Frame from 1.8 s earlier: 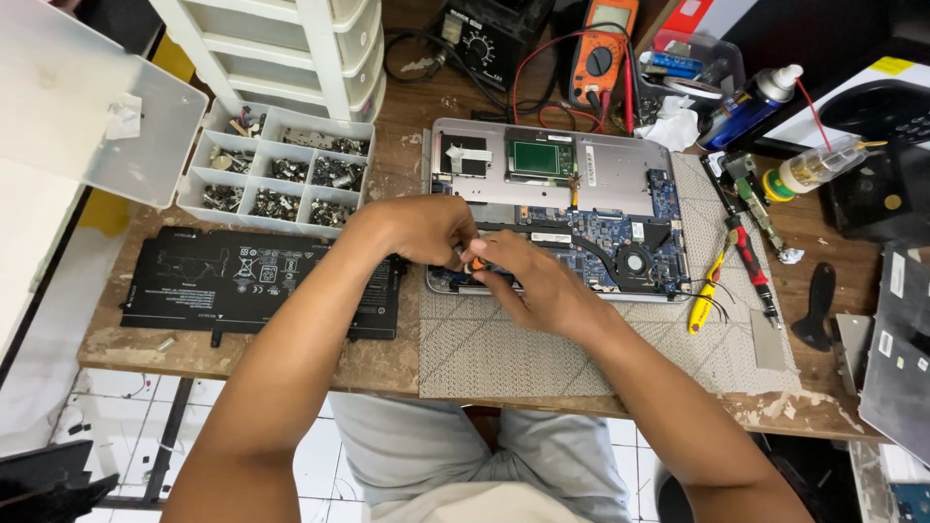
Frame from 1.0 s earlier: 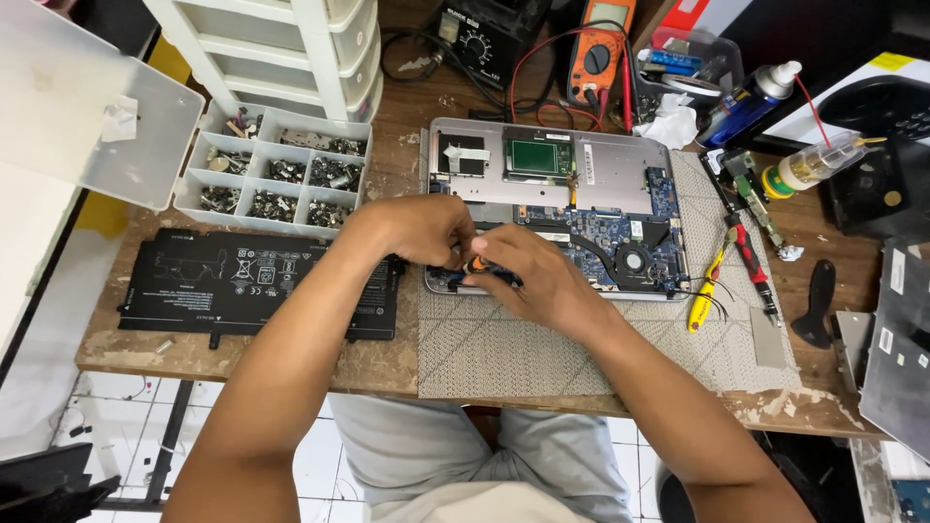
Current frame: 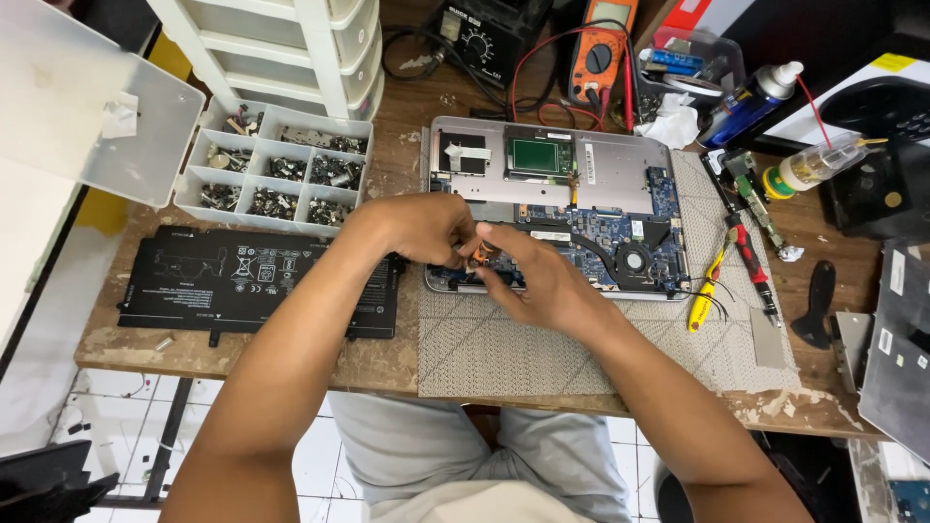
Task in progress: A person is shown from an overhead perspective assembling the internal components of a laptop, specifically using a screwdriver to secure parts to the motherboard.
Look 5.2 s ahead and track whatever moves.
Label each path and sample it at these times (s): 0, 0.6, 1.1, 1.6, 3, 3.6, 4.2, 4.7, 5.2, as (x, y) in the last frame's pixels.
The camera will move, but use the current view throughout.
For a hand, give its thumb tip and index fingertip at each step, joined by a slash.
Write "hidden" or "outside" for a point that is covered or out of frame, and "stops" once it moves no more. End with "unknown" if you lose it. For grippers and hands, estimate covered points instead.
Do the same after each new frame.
orange and black precision screwdriver: (481, 251) (475, 262) (477, 259) (480, 254) (493, 242) (495, 238) (502, 232) stops
left hand: (454, 267)/(458, 269) (457, 264)/(460, 267) (456, 269)/(462, 269) (456, 266)/(461, 270) (453, 264)/(462, 267) (464, 278)/(464, 268) (462, 280)/(463, 275) (463, 279)/(466, 276) (471, 280)/(467, 276)
right hand: (478, 274)/(475, 226) (468, 282)/(468, 241) (475, 275)/(475, 238) (478, 272)/(477, 231) (487, 266)/(496, 204) (487, 259)/(501, 197) (494, 255)/(512, 190) (496, 253)/(518, 186) (491, 257)/(510, 191)

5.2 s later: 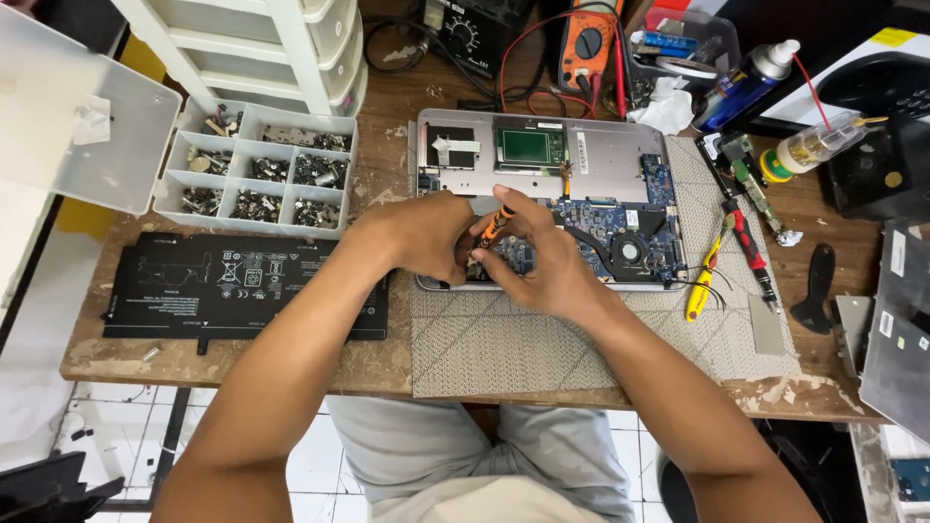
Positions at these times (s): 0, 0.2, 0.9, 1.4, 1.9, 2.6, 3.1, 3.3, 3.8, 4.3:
orange and black precision screwdriver: (493, 228) (491, 230) (503, 218) (538, 187) (563, 184) (556, 194) (535, 204) stops
left hand: (462, 277)/(458, 273) (458, 278)/(450, 274) (453, 264)/(457, 261) (463, 239)/(472, 235) (486, 187)/(498, 179) (491, 193)/(498, 175) (494, 185)/(488, 160) (503, 192)/(488, 165) (507, 194)/(482, 166) (502, 194)/(480, 162)
right hand: (482, 253)/(497, 185) (478, 255)/(494, 187) (490, 246)/(514, 174) (513, 209)/(574, 136) (553, 179)/(566, 139) (526, 186)/(526, 182) (516, 196)/(518, 193) (516, 197)/(517, 193) (519, 192)/(518, 195) (524, 193)/(519, 190)

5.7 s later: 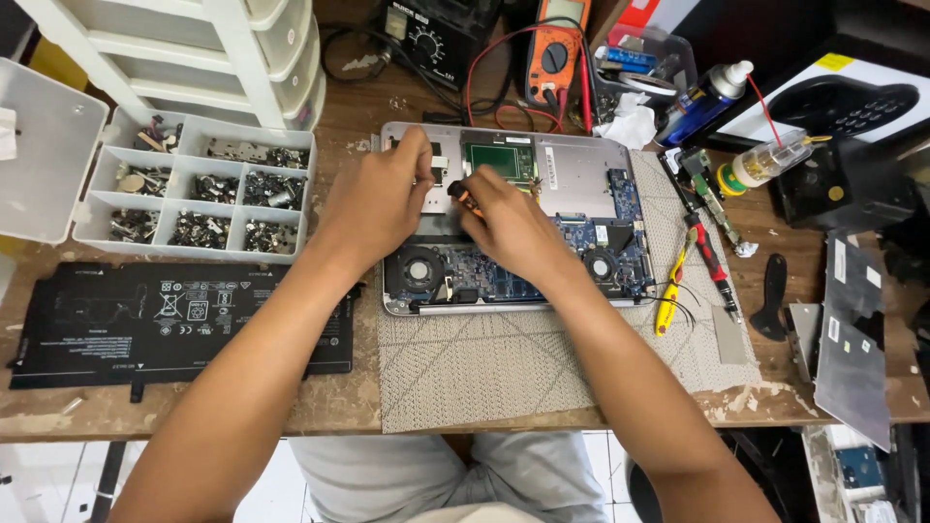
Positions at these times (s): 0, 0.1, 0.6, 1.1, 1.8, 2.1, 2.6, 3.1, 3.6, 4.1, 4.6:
orange and black precision screwdriver: (468, 202) (458, 198) (447, 196) (462, 188) (551, 179) (628, 188) (682, 222) (672, 215) (665, 219) (652, 219) (665, 226)
left hand: (423, 186)/(423, 171) (422, 188)/(422, 170) (418, 193)/(421, 173) (416, 192)/(421, 174) (469, 205)/(470, 203) (517, 257)/(525, 246) (588, 248)/(603, 245) (605, 314)/(613, 240) (604, 288)/(617, 226) (607, 280)/(607, 247) (573, 260)/(619, 200)
right hand: (464, 211)/(462, 200) (459, 213)/(456, 199) (462, 209)/(456, 201) (471, 202)/(465, 194) (529, 171)/(538, 186) (625, 153)/(597, 173) (696, 204)/(668, 221) (649, 244)/(671, 190) (644, 238)/(706, 194) (630, 239)/(687, 196) (635, 248)/(709, 206)

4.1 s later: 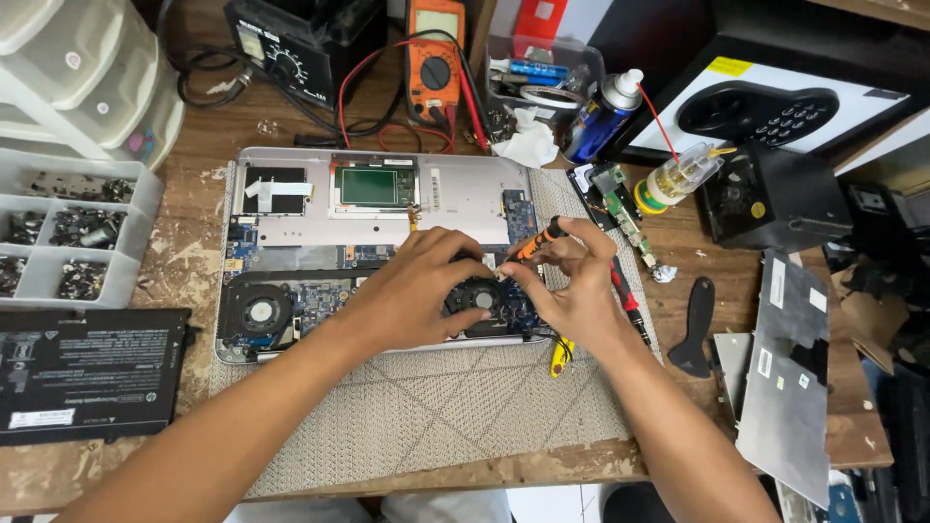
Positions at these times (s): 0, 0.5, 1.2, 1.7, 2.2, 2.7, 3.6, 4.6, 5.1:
orange and black precision screwdriver: (530, 247) (542, 255) (547, 261) (526, 254) (511, 259) (511, 261) (508, 263) (496, 271) (495, 265)
left hand: (479, 317)/(483, 279) (437, 296)/(483, 228) (444, 273)/(464, 285) (445, 281)/(462, 280) (450, 296)/(458, 289) (452, 299)/(457, 290) (456, 300)/(461, 288) (454, 297)/(457, 294) (454, 299)/(455, 295)
right hand: (512, 269)/(561, 222) (517, 280)/(582, 233) (514, 283)/(593, 236) (504, 277)/(561, 229) (496, 280)/(545, 238) (496, 282)/(548, 239) (495, 281)/(544, 241) (485, 288)/(523, 248) (489, 283)/(521, 243)

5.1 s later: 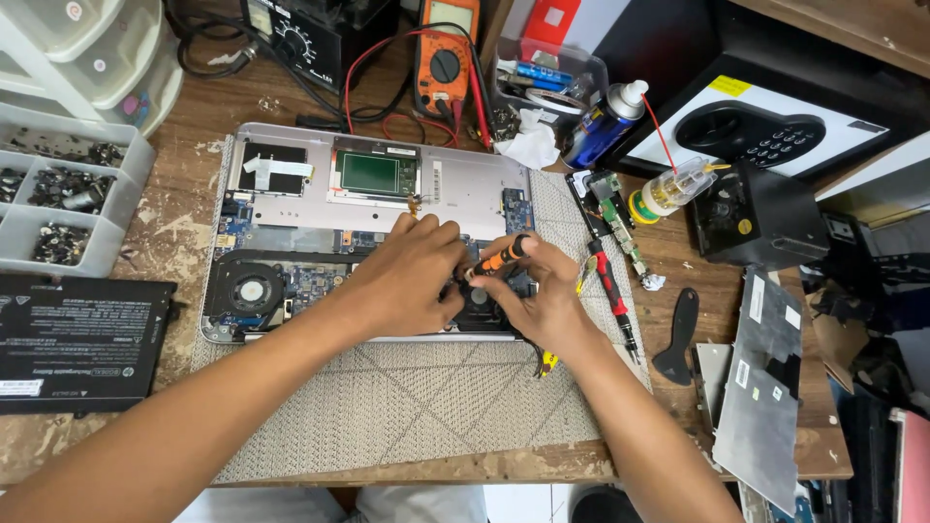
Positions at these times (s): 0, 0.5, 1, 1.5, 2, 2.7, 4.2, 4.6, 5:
orange and black precision screwdriver: (496, 260) (496, 257) (493, 259) (492, 264) (495, 263) (498, 259) (531, 204) stops
left hand: (451, 292)/(452, 288) (452, 293)/(453, 286) (452, 293)/(452, 287) (453, 292)/(450, 286) (452, 293)/(451, 285) (454, 295)/(454, 286) (458, 280)/(468, 257) (461, 274)/(471, 251) (463, 267)/(469, 264)
right hand: (487, 279)/(524, 239) (485, 277)/(525, 235) (484, 280)/(517, 236) (481, 282)/(516, 239) (483, 282)/(527, 243) (479, 284)/(524, 237) (507, 227)/(573, 167) stops

